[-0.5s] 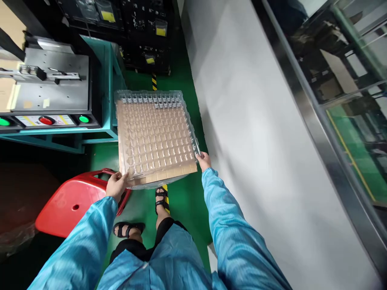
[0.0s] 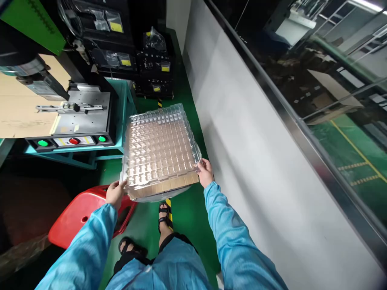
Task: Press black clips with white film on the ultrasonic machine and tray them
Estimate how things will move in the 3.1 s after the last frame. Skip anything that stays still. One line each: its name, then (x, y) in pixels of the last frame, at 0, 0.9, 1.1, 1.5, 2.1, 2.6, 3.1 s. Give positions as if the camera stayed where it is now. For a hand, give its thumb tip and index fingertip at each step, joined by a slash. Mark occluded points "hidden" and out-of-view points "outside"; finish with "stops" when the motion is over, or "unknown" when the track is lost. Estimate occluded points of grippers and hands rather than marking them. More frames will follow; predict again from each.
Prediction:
empty clear plastic tray: (160, 146) (161, 155) (161, 155) (162, 156) (163, 142) (184, 169) outside
left hand: (128, 178)/(126, 181) (132, 188)/(130, 183) (133, 187)/(127, 182) (129, 185)/(124, 180) (119, 180)/(115, 174) (107, 245)/(110, 218) outside
right hand: (198, 163)/(201, 160) (196, 176)/(197, 173) (195, 177)/(195, 174) (197, 174)/(198, 170) (204, 166)/(207, 162) (248, 275)/(258, 258) outside

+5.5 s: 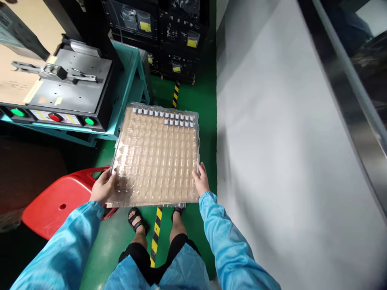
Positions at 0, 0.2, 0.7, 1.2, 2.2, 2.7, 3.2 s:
clear tray holding rows of clips: (157, 153) (156, 153) (158, 157) (158, 159) (157, 161) (156, 163) (154, 152)
left hand: (117, 173)/(115, 168) (120, 173)/(115, 168) (119, 170)/(113, 173) (117, 166)/(113, 172) (113, 170)/(113, 170) (111, 171)/(109, 169) (110, 162)/(106, 159)

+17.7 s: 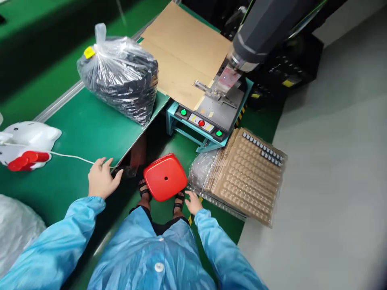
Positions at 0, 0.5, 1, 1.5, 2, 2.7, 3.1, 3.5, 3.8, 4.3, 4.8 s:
red plastic stool: (166, 177) (162, 180) (130, 212) (130, 212) (130, 212) hidden hidden hidden hidden hidden hidden
clear bag of black parts: (121, 79) (121, 79) (121, 79) (121, 79) (121, 79) (133, 92) (138, 90) (137, 86) stops
left hand: (121, 169)/(111, 159) (119, 184)/(101, 170) (120, 184)/(102, 169) (125, 183)/(109, 167) (126, 184)/(115, 170) (111, 138)/(102, 139) (119, 53)/(114, 52) (120, 57)/(117, 51) (121, 55)/(116, 50) (120, 57)/(115, 53) (120, 57)/(116, 53)
right hand: (186, 200)/(184, 192) (170, 189)/(174, 175) (172, 226)/(169, 224) (193, 210)/(190, 206) (175, 167)/(174, 165) (122, 55)/(119, 44) (134, 55)/(128, 55) (121, 47)/(118, 44) (123, 42)/(125, 49) (118, 53)/(128, 55) (120, 51)/(125, 54)

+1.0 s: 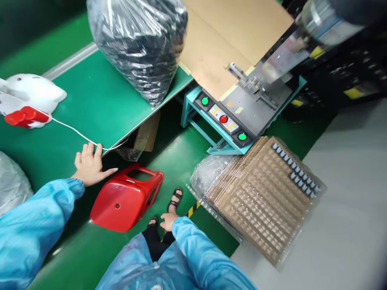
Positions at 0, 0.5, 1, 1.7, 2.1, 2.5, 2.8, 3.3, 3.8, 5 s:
clear bag of black parts: (140, 44) (140, 44) (140, 44) (151, 62) (156, 61) (156, 56) (157, 53) (158, 55) (159, 55) (149, 58)
left hand: (115, 166)/(100, 145) (121, 166)/(108, 145) (121, 168)/(114, 149) (109, 111)/(102, 111) outside outside outside outside outside outside/(98, 19)
right hand: (160, 226)/(158, 222) (187, 221)/(185, 214) (178, 165)/(177, 161) outside outside outside outside outside outside outside

